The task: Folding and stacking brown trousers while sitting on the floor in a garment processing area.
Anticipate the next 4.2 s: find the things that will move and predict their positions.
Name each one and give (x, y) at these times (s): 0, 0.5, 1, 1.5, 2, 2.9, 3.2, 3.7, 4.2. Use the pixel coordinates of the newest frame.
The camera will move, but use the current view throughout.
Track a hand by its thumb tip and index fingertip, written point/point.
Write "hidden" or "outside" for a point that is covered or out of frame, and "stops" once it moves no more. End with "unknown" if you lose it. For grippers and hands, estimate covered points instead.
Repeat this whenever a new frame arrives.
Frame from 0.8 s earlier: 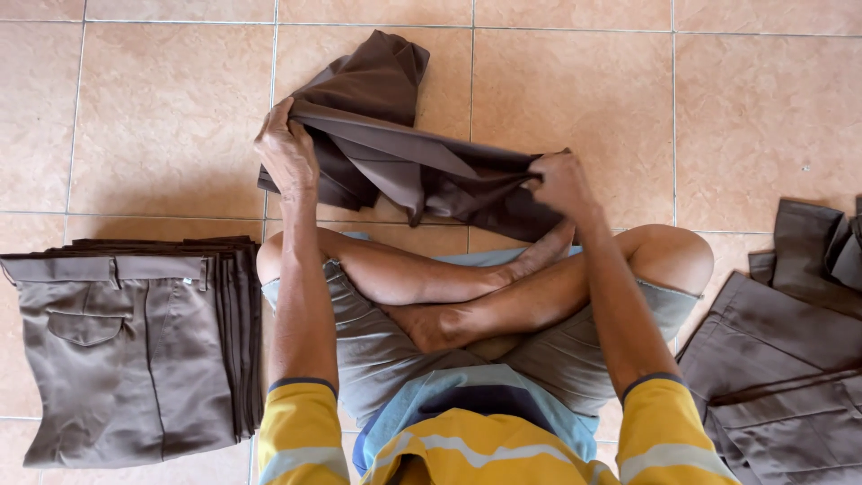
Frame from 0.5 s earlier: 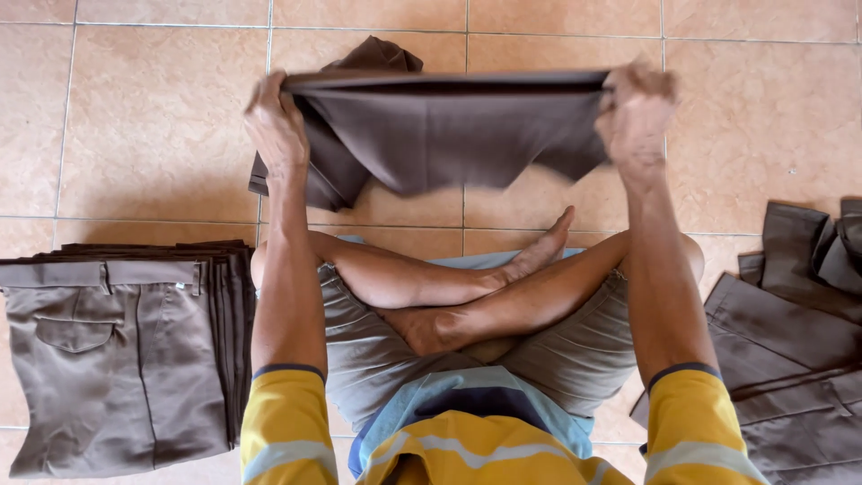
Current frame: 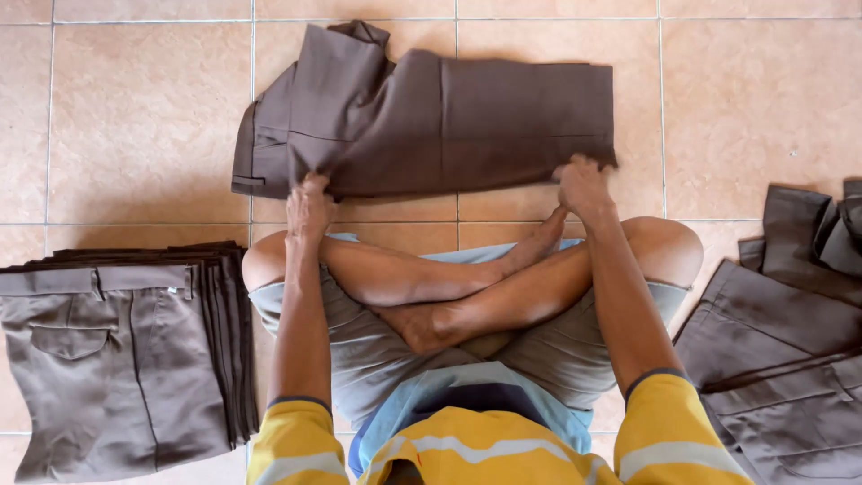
brown trousers: (418, 124) (405, 135) (355, 156) (359, 162) (356, 163) (365, 155) (369, 156) (365, 159) (352, 161)
left hand: (321, 196)/(326, 184) (386, 201)/(379, 165) (333, 170)/(320, 162) (339, 165)/(334, 168) (324, 172)/(321, 173) (381, 175)/(347, 141) (393, 181)/(348, 147) (392, 184)/(345, 146) (458, 236)/(460, 197)
right hand: (572, 181)/(558, 174) (534, 187)/(537, 172) (529, 164)/(539, 167) (537, 160)/(549, 152) (538, 174)/(554, 171) (582, 159)/(586, 163) (565, 161)/(585, 134) (566, 165)/(605, 153) (514, 143)/(529, 133)

